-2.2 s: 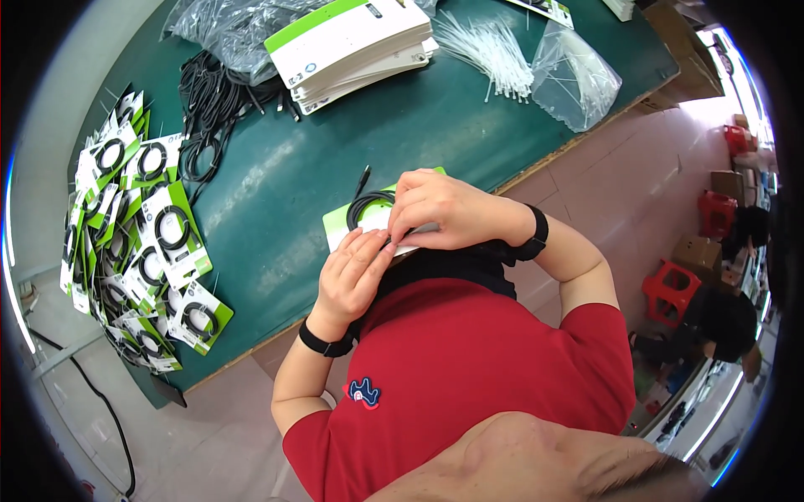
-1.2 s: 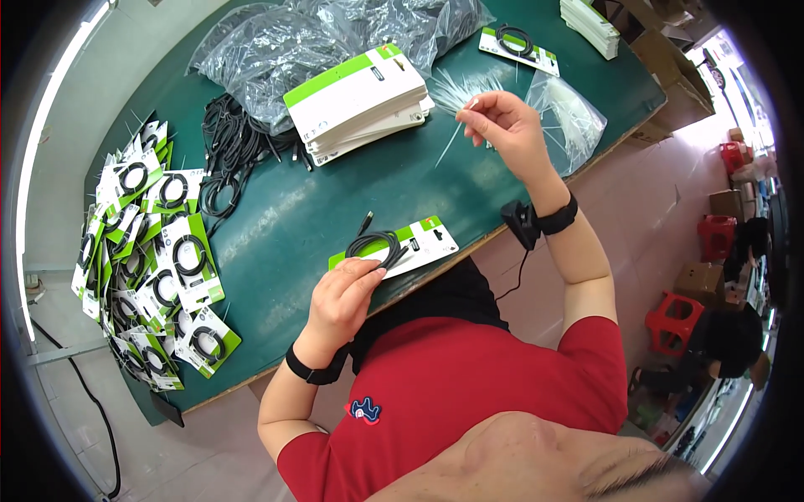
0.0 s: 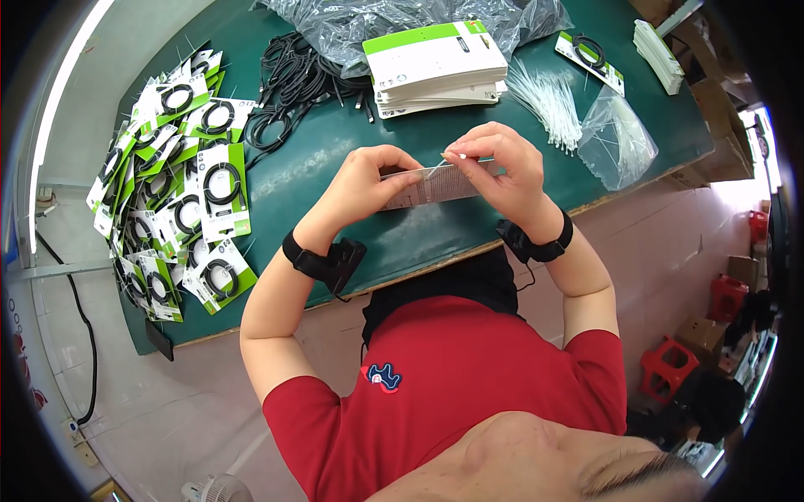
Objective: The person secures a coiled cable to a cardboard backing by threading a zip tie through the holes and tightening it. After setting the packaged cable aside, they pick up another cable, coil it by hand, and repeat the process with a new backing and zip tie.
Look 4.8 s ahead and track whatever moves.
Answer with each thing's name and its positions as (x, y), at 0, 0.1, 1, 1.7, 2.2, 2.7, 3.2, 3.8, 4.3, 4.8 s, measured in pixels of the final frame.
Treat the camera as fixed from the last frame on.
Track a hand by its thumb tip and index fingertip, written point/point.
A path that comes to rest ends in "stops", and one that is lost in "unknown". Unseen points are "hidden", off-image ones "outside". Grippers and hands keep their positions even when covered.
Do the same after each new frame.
green and white cardboard backing: (433, 186) (433, 186) (425, 186) (410, 196) (421, 193) (422, 189) (425, 239) (425, 269) stops
white zip tie: (440, 166) (438, 165) (423, 165) (420, 170) (419, 173) (419, 186) (420, 199) hidden hidden hidden
left hand: (415, 177)/(415, 173) (415, 176)/(415, 172) (411, 174)/(411, 167) (415, 183)/(410, 173) (416, 183)/(410, 173) (415, 184)/(410, 172) (426, 217)/(418, 204) (429, 248)/(416, 238) (427, 244)/(415, 237) (419, 249)/(411, 241)
right hand: (452, 156)/(461, 150) (450, 157)/(459, 150) (435, 167)/(436, 157) (424, 184)/(422, 176) (433, 176)/(430, 169) (430, 174)/(429, 167) (431, 202)/(431, 194) (435, 244)/(430, 238) (440, 242)/(428, 238) (442, 246)/(429, 241)

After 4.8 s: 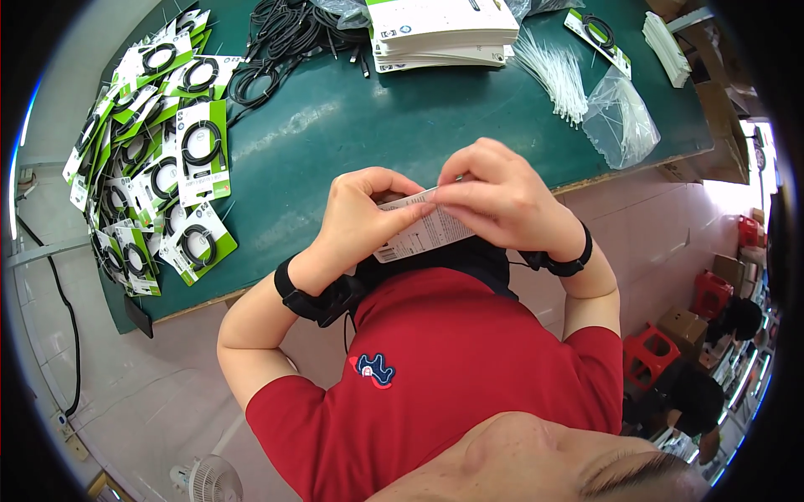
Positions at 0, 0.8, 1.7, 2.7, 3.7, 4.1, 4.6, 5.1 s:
green and white cardboard backing: (427, 228) (426, 210) (423, 220) (428, 216) (428, 181) stops
coiled black cable: hidden (403, 205) (397, 205) (401, 195) (412, 165) stops
white zip tie: hidden (408, 177) (390, 183) (420, 209) (420, 149) (418, 153) (420, 166) (420, 165)
left hand: (426, 207)/(416, 198) (407, 233)/(413, 231) (402, 236)/(409, 231) (405, 231)/(411, 222) (405, 185)/(405, 177) stops
right hand: (456, 204)/(444, 196) (441, 195)/(439, 189) (403, 205)/(406, 200) (431, 196)/(429, 191) (422, 142)/(428, 140) (422, 148)/(426, 143) (431, 152)/(436, 151) (432, 152)/(436, 150)

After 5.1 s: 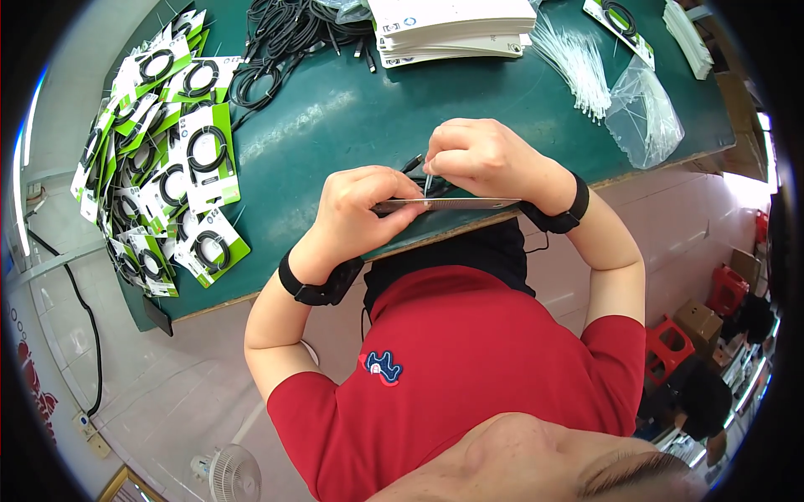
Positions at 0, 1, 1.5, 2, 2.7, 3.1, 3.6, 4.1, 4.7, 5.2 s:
green and white cardboard backing: (440, 203) (444, 222) (441, 230) (441, 223) (442, 219) (450, 204) (462, 207) (465, 204) (491, 219) (455, 205)
coiled black cable: (421, 182) (411, 189) (407, 190) (408, 197) (422, 207) (406, 195) (426, 198) (431, 193) (451, 203) (443, 202)
white zip tie: (428, 183) (431, 214) (428, 219) (425, 225) (434, 239) (432, 213) (442, 212) (449, 225) (471, 243) (461, 231)
left hand: (418, 205)/(415, 198) (415, 229)/(415, 224) (412, 233)/(414, 225) (413, 230)/(411, 225) (415, 223)/(410, 219) (421, 226)/(425, 228) (432, 230)/(434, 226) (435, 224)/(434, 219) (453, 237)/(461, 229) (448, 247)/(456, 237)
right hand: (441, 168)/(446, 168) (449, 204)/(445, 197) (444, 221)/(442, 213) (451, 226)/(442, 220) (456, 267)/(441, 263) (453, 244)/(443, 228) (455, 236)/(445, 226) (461, 248)/(457, 241) (489, 272)/(488, 264) (509, 183)/(512, 169)

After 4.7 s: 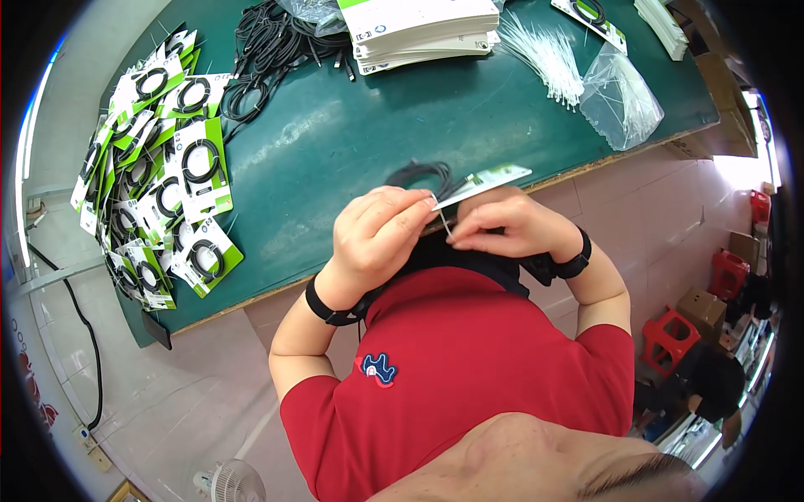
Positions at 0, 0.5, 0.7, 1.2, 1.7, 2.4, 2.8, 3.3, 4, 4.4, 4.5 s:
green and white cardboard backing: (459, 192) (430, 190) (424, 193) (428, 192) (429, 192) (426, 193) (425, 190) (433, 195) (406, 144) (423, 137) (424, 136)
coiled black cable: (418, 179) (418, 188) (422, 193) (428, 189) (432, 189) (424, 190) (424, 188) (424, 191) (397, 157) (411, 152) (410, 150)
white zip tie: (443, 220) (438, 215) (435, 216) (437, 210) (439, 211) (435, 210) (433, 209) (426, 214) (402, 170) (414, 164) (413, 163)
left hand: (424, 213)/(429, 203) (427, 232)/(433, 220) (418, 222)/(416, 206) (407, 198)/(406, 177) (406, 185)/(412, 167) (408, 182)/(412, 161) (406, 177)/(410, 162) (406, 174)/(411, 161) (365, 165)/(370, 142) (380, 164)/(393, 139) (375, 164)/(392, 138)
right hand: (464, 247)/(462, 239) (480, 164)/(482, 150) (441, 187)/(444, 170) (442, 177)/(441, 163) (442, 178)/(446, 165) (433, 175)/(437, 162) (432, 164)/(431, 142) (491, 201)/(495, 202) (466, 134)/(459, 128) (546, 87)/(540, 82) (563, 82)/(556, 78)

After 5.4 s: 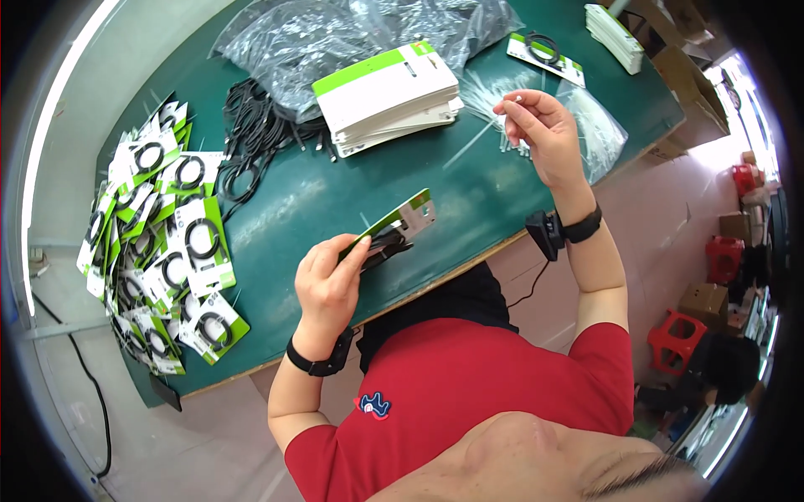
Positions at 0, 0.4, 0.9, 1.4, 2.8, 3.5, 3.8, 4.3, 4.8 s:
green and white cardboard backing: (387, 231) (383, 241) (389, 242) (388, 244) (386, 245) (371, 261) (387, 252) stops
coiled black cable: (382, 246) (382, 253) (385, 254) (388, 257) (401, 254) (392, 261) stops
white zip tie: (366, 222) (362, 230) (361, 231) (359, 228) (356, 217) (356, 231) (356, 237) (359, 242) (362, 244)
white zip tie: (475, 138) (421, 185) (389, 196) (378, 208) (380, 255) (370, 280) (379, 290) (390, 302) (395, 306)
left hand: (358, 256)/(365, 239) (364, 264)/(362, 258) (366, 269)/(367, 262) (366, 273)/(367, 266) (367, 276)/(372, 266) (361, 277)/(367, 268) (366, 276)/(365, 273) (369, 283)/(368, 279) (371, 279)/(376, 271)
right hand: (512, 109)/(504, 99) (452, 139)/(450, 143) (399, 141)/(404, 144) (370, 170)/(380, 170) (359, 219)/(370, 216) (384, 272)/(373, 267) (397, 304)/(387, 303) (395, 289)/(394, 306) (393, 293)/(391, 301)

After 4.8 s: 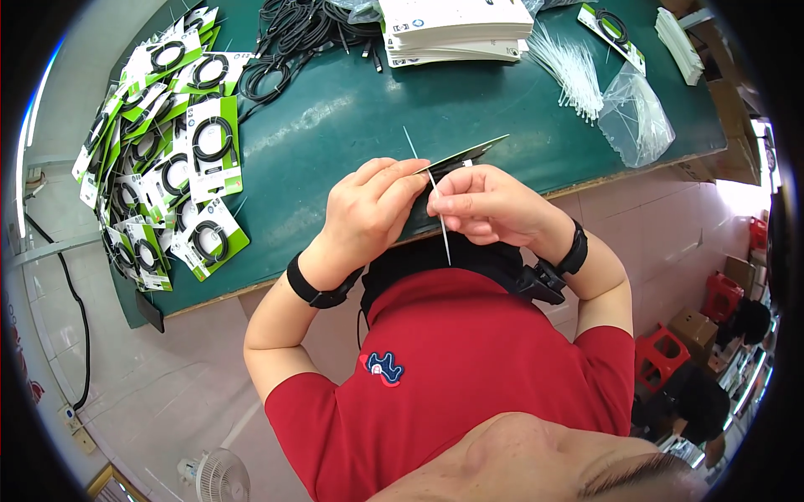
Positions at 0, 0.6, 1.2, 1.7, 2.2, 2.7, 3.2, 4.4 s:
green and white cardboard backing: (445, 162) (443, 206) (440, 200) (441, 235) (445, 240) (444, 239) (445, 239) (473, 197)
coiled black cable: (440, 173) (442, 200) (438, 201) (441, 232) (444, 239) (443, 238) (444, 239) (451, 210)
white zip tie: (411, 143) (456, 221) (452, 221) (456, 251) (460, 259) (459, 258) (459, 259) (473, 240)
white zip tie: (442, 221) (439, 159) (436, 164) (433, 191) (438, 206) (433, 205) (434, 205) (427, 177)
left hand: (413, 188)/(423, 177) (424, 180)/(424, 171) (418, 180)/(420, 171) (422, 208)/(425, 202) (425, 217)/(429, 211) (424, 217)/(429, 209) (424, 216)/(429, 209) (413, 189)/(416, 175)
right hand: (443, 205)/(438, 215) (448, 169)/(445, 163) (445, 173)/(443, 166) (444, 196)/(443, 190) (448, 212)/(447, 205) (444, 212)/(445, 205) (445, 215)/(447, 211) (477, 187)/(455, 159)

